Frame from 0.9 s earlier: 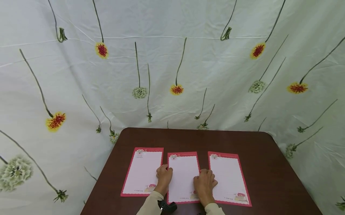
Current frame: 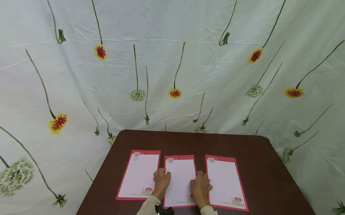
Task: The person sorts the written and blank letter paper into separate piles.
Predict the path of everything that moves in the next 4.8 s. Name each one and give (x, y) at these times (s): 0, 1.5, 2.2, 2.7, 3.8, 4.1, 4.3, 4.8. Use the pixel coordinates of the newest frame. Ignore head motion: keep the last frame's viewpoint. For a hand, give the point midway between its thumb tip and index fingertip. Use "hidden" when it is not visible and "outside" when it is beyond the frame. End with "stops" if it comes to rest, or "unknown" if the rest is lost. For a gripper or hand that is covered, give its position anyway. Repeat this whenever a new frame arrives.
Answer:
blank red-bordered letter paper: (180, 180) (189, 177) (201, 177) (215, 178) (224, 180) stops
left hand: (161, 170) (168, 171) (179, 172) (193, 172) (207, 182) (207, 184) stops
right hand: (188, 176) (197, 171) (210, 172) (225, 172) (232, 175) (231, 178) stops

